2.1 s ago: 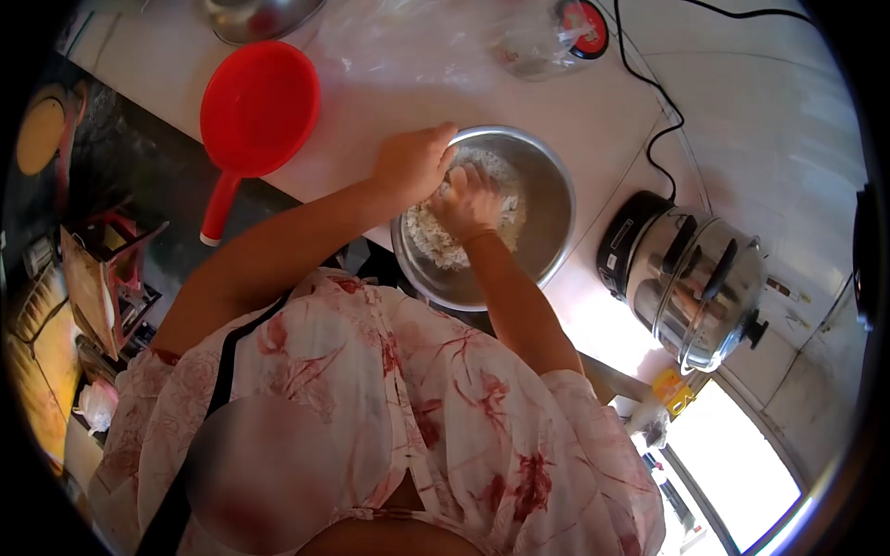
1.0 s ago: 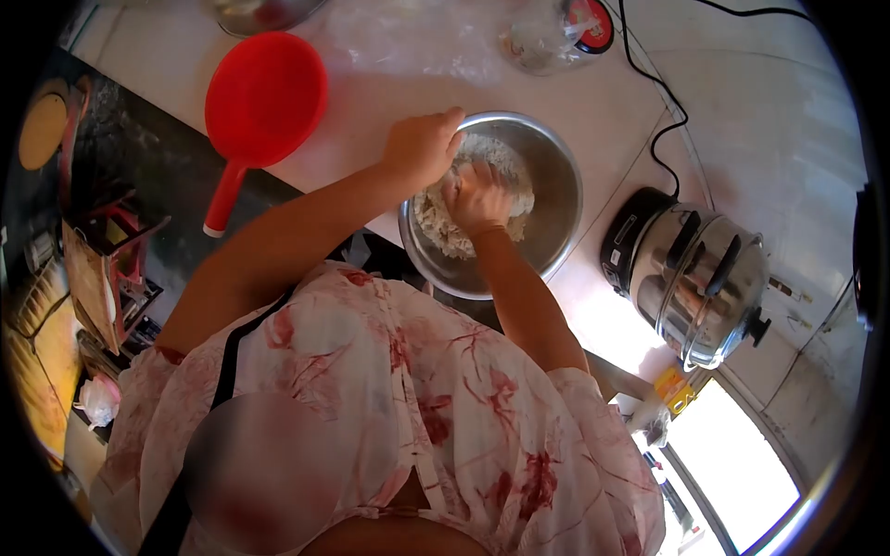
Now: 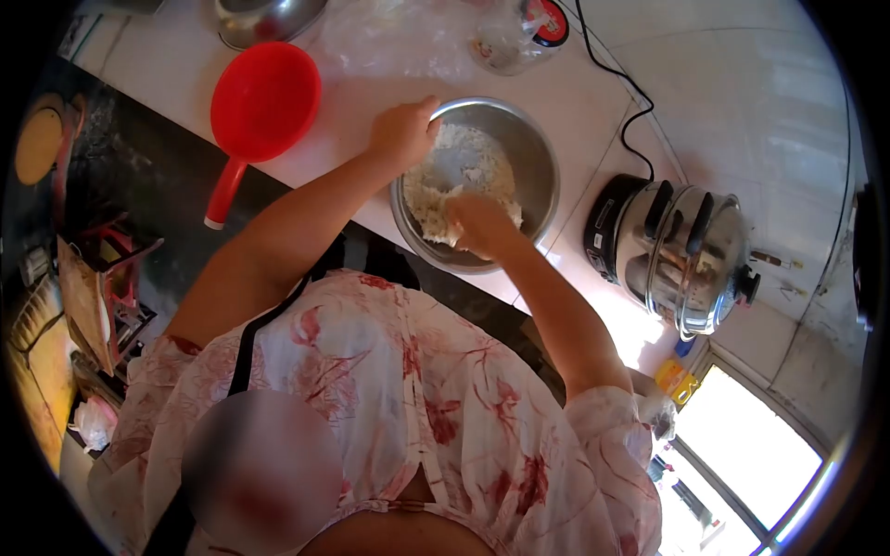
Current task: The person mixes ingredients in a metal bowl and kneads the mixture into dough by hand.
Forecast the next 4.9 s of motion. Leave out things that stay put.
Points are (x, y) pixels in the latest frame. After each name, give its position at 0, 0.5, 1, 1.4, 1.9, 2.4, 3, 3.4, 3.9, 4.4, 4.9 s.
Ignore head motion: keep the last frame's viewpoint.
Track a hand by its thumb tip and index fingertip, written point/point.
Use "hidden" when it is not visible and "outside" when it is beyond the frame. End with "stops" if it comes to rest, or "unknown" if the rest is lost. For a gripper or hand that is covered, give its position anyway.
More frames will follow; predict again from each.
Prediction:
lump of flour dough: (459, 192) (451, 190) (455, 178) (452, 192) (474, 188) (503, 190) (503, 202) (497, 206) (464, 193) (454, 197) (487, 193)
left hand: (437, 121)/(429, 113) (439, 121)/(431, 112) (436, 120)/(428, 114) (444, 128)/(435, 121) (441, 129)/(433, 120) (439, 129)/(428, 122) (443, 128)/(433, 118) (443, 129)/(434, 117) (441, 128)/(433, 118) (441, 135)/(431, 116) (413, 244)/(415, 226)
right hand: (458, 244)/(455, 223) (448, 214)/(452, 190) (457, 175)/(487, 147) (475, 159)/(509, 136) (435, 244)/(432, 225) (449, 223)/(471, 198) (409, 213)/(409, 206) (501, 196)/(488, 186) (451, 173)/(454, 164) (467, 175)/(478, 159) (479, 168)/(496, 156)

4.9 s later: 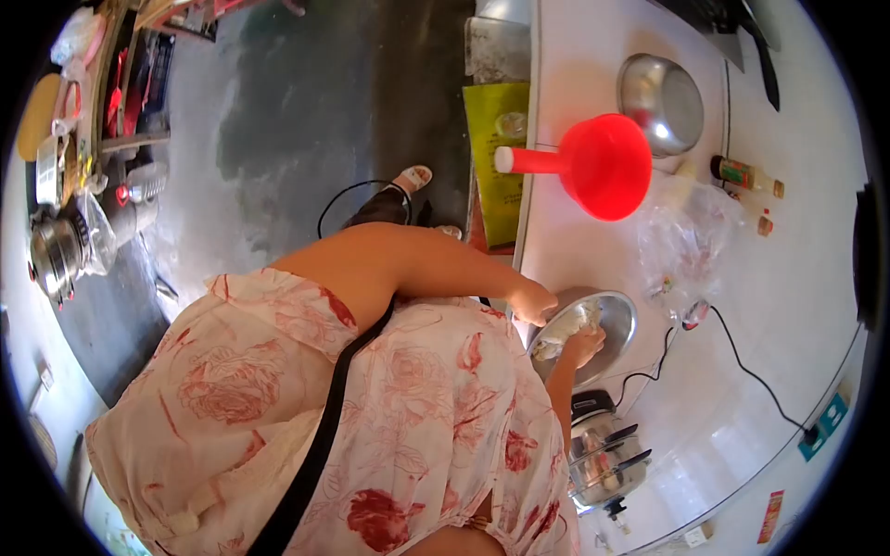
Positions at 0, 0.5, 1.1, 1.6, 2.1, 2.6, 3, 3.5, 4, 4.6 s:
steel mixing bowl: (584, 338) (584, 338) (552, 361) (546, 378) (545, 383) (554, 386) (557, 383) stops
lump of flour dough: (567, 335) (561, 330) (541, 342) (541, 368) (540, 368) (540, 365) (550, 372) (549, 364) (550, 363) (560, 373)
left hand: (539, 329)/(541, 316) (539, 288)/(538, 286) (548, 337)/(558, 321) (560, 354)/(567, 334) (585, 356)/(591, 343) (589, 354)/(594, 347) (595, 351)/(601, 344) stops
right hand: (590, 325)/(598, 328) (581, 330)/(584, 326) (559, 353)/(568, 350) (553, 365)/(569, 366) (549, 362)/(558, 364) (570, 356)/(566, 360) (566, 374)/(567, 376) (551, 355)/(566, 359) (579, 349)/(579, 352) (554, 371)/(568, 369)

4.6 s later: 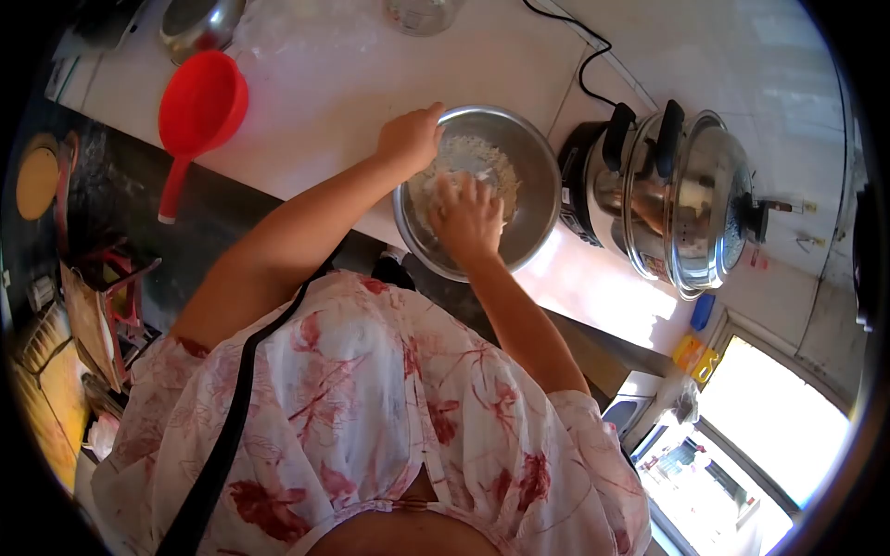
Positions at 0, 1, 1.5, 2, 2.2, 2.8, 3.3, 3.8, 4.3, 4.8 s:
steel mixing bowl: (477, 193) (496, 206) (505, 214) stops
lump of flour dough: (462, 192) (471, 196) (473, 198) (472, 198) (472, 199) (472, 200) (472, 200) (474, 210) (489, 207) (487, 197)
black power cord: (608, 44) (608, 44) (608, 44) outside outside outside (570, 21) (601, 40) stops
left hand: (440, 129)/(434, 118) (449, 134)/(445, 109) (541, 95)/(532, 98) (601, 79)/(587, 89) (598, 101)/(588, 119) (597, 103)/(586, 110) (629, 125)/(611, 140) (646, 139)/(626, 146) (472, 127)/(459, 111) (362, 190)/(369, 186)
right hand: (437, 205)/(449, 182) (442, 182)/(454, 170) (446, 205)/(462, 177) (452, 203)/(463, 177) (454, 206)/(463, 178) (450, 209)/(465, 174) (450, 205)/(464, 172) (452, 200)/(465, 166) (476, 214)/(489, 181) (477, 201)/(494, 161)

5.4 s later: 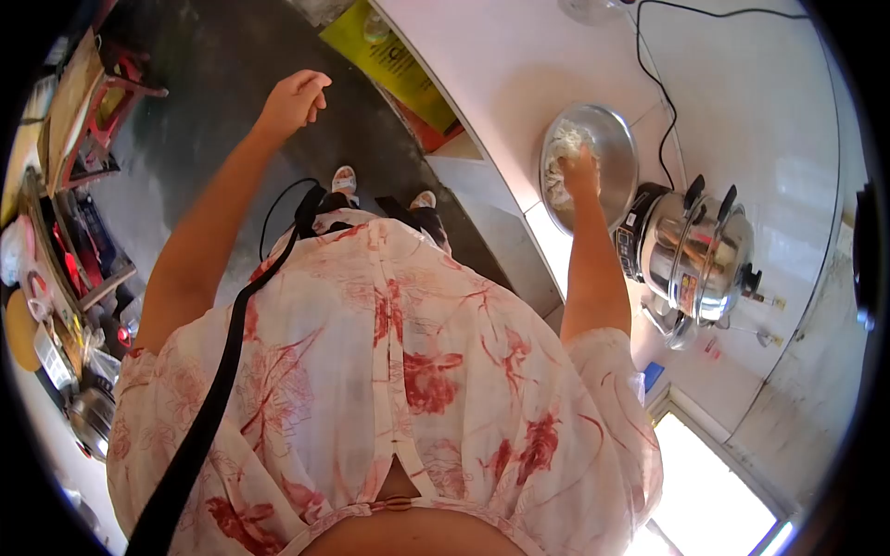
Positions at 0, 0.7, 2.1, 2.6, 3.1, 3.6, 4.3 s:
left hand: (321, 81)/(330, 85) (492, 147)/(490, 146) (571, 112)/(580, 100) (572, 108)/(577, 98) (572, 114)/(577, 107) (554, 130)/(549, 114) (545, 150)/(542, 155)
right hand: (560, 158)/(584, 143) (578, 186)/(580, 175) (567, 126)/(574, 134) (582, 143)/(587, 151) (570, 138)/(574, 141) (581, 119)/(578, 132) (562, 152)/(568, 152)

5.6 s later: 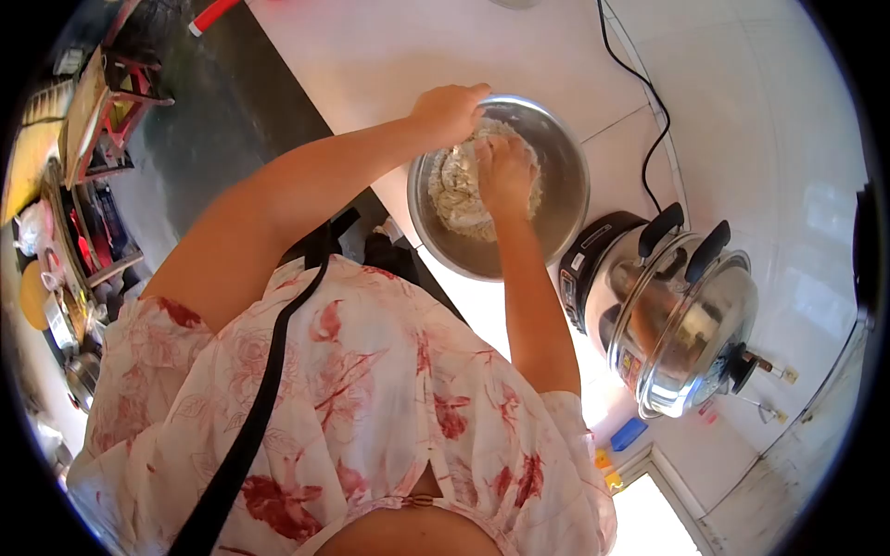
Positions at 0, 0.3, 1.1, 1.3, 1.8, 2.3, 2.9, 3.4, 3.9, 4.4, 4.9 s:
steel mixing bowl: (499, 188) (505, 185) (540, 190) (540, 190) (491, 188) (472, 216) (483, 214) (475, 223) stops
lump of flour dough: (477, 182) (468, 182) (520, 194) (512, 196) (443, 185) (473, 192) (465, 203) (481, 195) (483, 201) (475, 214) (479, 205)
left hand: (480, 113)/(483, 98) (472, 116)/(473, 99) (314, 145)/(323, 143) (334, 145)/(343, 144) (421, 130)/(419, 113) (458, 128)/(451, 121) (467, 132)/(462, 122) stops
right hand: (480, 145)/(489, 143) (472, 147)/(491, 144) (519, 150)/(533, 142) (516, 155)/(529, 150) (462, 148)/(476, 145) (443, 149)/(447, 160) (468, 170)/(472, 182) (458, 160)/(473, 161) (475, 147)/(475, 160) (443, 209)/(457, 216) (442, 196)/(456, 198)

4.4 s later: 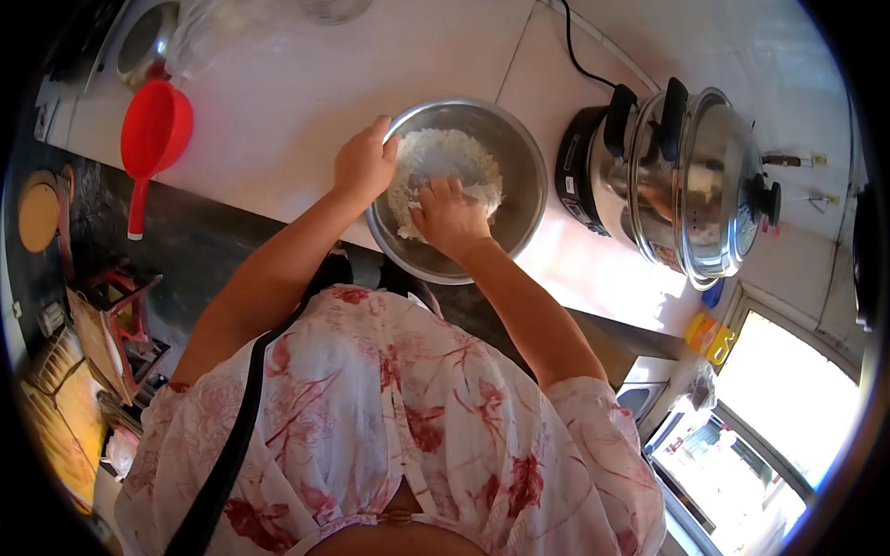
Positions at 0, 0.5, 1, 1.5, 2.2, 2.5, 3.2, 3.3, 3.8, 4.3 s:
left hand: (397, 136)/(388, 126) (397, 139)/(389, 130) (396, 137)/(386, 132) (395, 136)/(386, 132) (397, 136)/(386, 131) (386, 118)/(388, 130) (396, 125)/(396, 123) stops
right hand: (417, 207)/(432, 205) (412, 196)/(424, 190) (411, 145)/(420, 152) (447, 238)/(443, 225) (490, 154)/(486, 151) (398, 194)/(399, 191) (517, 167)/(501, 175) (492, 135)/(496, 140) (431, 246)/(433, 241) (434, 252)/(439, 250)

